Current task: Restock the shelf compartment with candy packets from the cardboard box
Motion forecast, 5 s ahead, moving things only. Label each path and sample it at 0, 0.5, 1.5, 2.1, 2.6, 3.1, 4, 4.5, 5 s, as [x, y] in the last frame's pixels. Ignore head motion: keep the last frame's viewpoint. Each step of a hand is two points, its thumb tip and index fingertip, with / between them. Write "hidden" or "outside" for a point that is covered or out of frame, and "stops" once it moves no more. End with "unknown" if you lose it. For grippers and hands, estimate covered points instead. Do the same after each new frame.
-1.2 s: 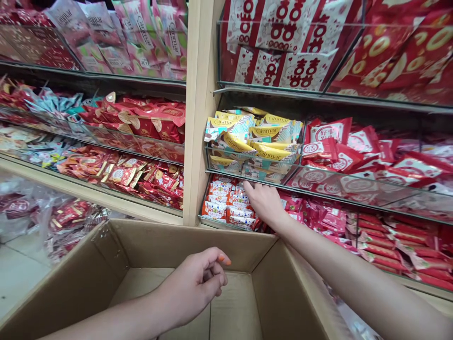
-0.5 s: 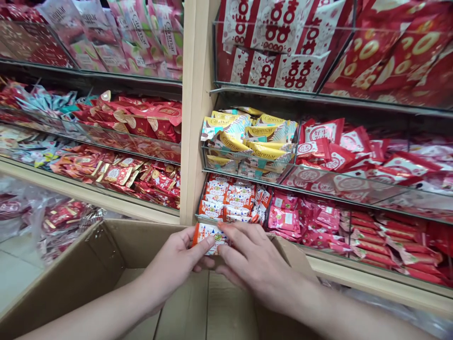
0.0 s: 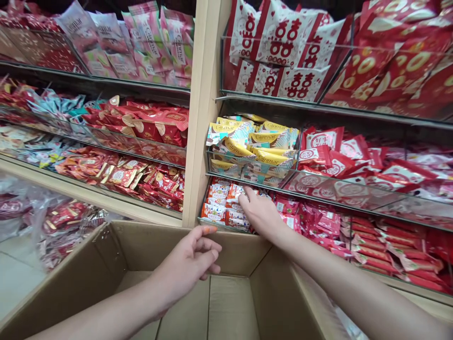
left hand: [220, 250]/[217, 234] [229, 275]/[229, 259] [223, 296]/[230, 282] [224, 297]/[229, 290] [227, 296]/[228, 296] [215, 239]/[230, 228] [229, 209]/[229, 191] [238, 201]/[242, 190] [242, 197]/[245, 187]
right hand: [248, 204]/[244, 203] [248, 195]/[247, 197] [225, 199]/[224, 193] [250, 195]/[244, 193] [238, 203]/[239, 198] unknown

